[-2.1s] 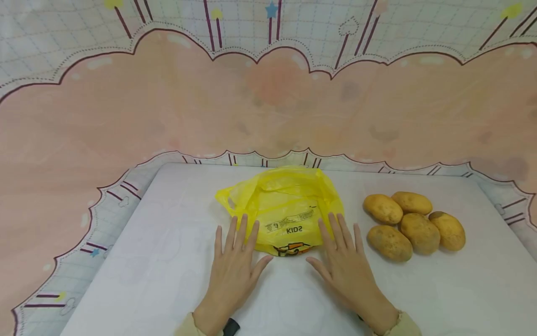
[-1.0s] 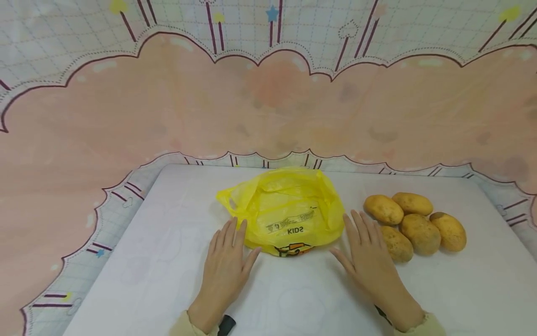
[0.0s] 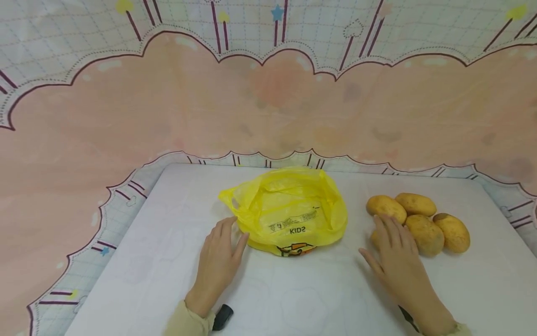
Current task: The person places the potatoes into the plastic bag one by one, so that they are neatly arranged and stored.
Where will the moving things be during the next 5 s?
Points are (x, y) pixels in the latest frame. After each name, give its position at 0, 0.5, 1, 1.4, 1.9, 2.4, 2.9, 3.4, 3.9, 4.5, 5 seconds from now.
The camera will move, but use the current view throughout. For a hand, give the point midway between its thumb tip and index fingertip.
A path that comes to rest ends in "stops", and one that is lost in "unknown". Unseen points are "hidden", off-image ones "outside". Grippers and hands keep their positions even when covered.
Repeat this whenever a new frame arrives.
brownish oval potato: (389, 242) (389, 242) (389, 242) (389, 242) (385, 241) (385, 237) (386, 247) (385, 245) (382, 235) (378, 231) (369, 225)
left hand: (237, 227) (233, 221) (228, 213) (231, 213) (235, 213) (238, 214) (242, 222) stops
right hand: (361, 232) (371, 232) (378, 235) (379, 238) (379, 241) (380, 240) (379, 243) (380, 242) (377, 236) (372, 229) (364, 223)

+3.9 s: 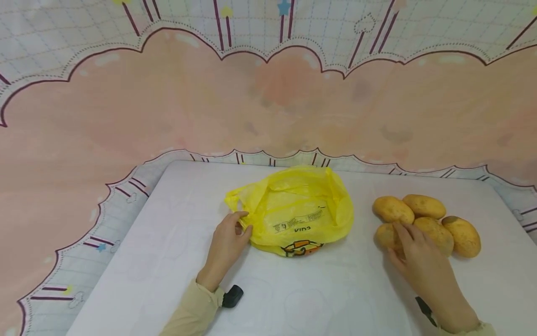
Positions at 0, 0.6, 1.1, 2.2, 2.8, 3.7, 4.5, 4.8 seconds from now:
brownish oval potato: (393, 239) (388, 232) (379, 225) (358, 217) (339, 207) (311, 206) (291, 208) (283, 210)
right hand: (385, 237) (380, 230) (372, 224) (350, 215) (332, 206) (304, 205) (283, 206) (276, 208)

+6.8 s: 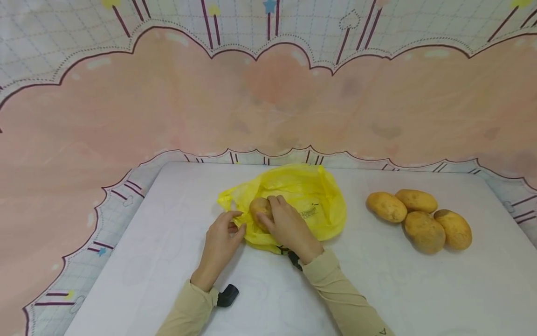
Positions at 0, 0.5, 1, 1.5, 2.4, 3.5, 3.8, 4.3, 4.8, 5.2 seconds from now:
right hand: (258, 207) (259, 207) (263, 203) (272, 201) (294, 198) (325, 194) (332, 194) (343, 193) (354, 194) (364, 195)

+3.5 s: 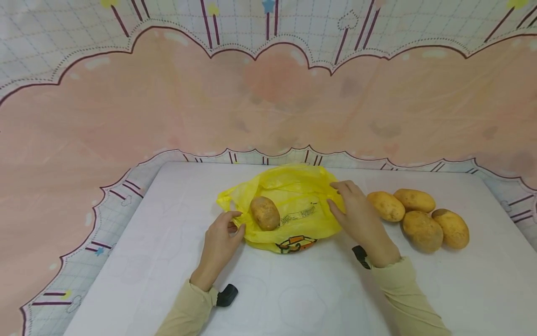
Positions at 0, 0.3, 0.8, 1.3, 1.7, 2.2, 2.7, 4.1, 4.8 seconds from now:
golden oval potato: (386, 206) (386, 206) (386, 206) (386, 206) (386, 206) (383, 205) (383, 205) (383, 202) (373, 192)
right hand: (323, 194) (330, 194) (341, 192) (352, 193) (362, 194) (367, 196) (368, 199) (370, 199) (361, 188)

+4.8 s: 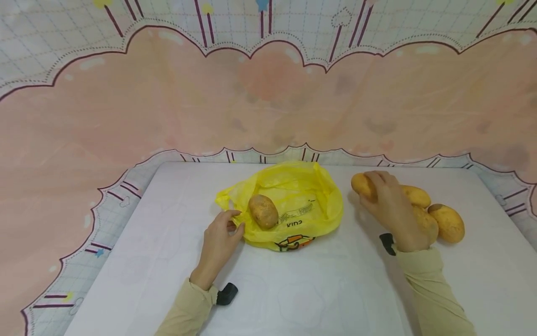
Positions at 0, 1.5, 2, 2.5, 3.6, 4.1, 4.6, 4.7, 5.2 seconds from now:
golden oval potato: (368, 188) (321, 174) (306, 177) (295, 183) (284, 187) (279, 187) (277, 188) stops
right hand: (358, 185) (313, 173) (297, 176) (286, 182) (275, 187) (272, 186) (269, 187) stops

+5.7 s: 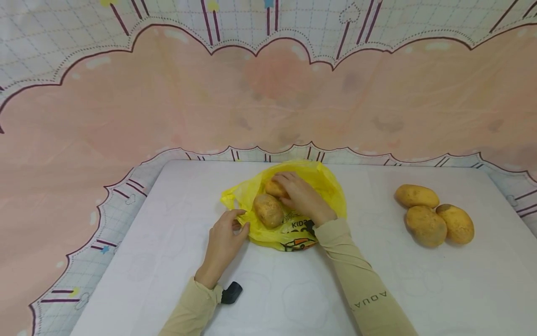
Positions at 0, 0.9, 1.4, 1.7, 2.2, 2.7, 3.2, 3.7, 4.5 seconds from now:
right hand: (270, 189) (274, 188) (281, 187) (286, 187) (299, 189) (313, 189) (324, 192) (335, 194) (352, 196)

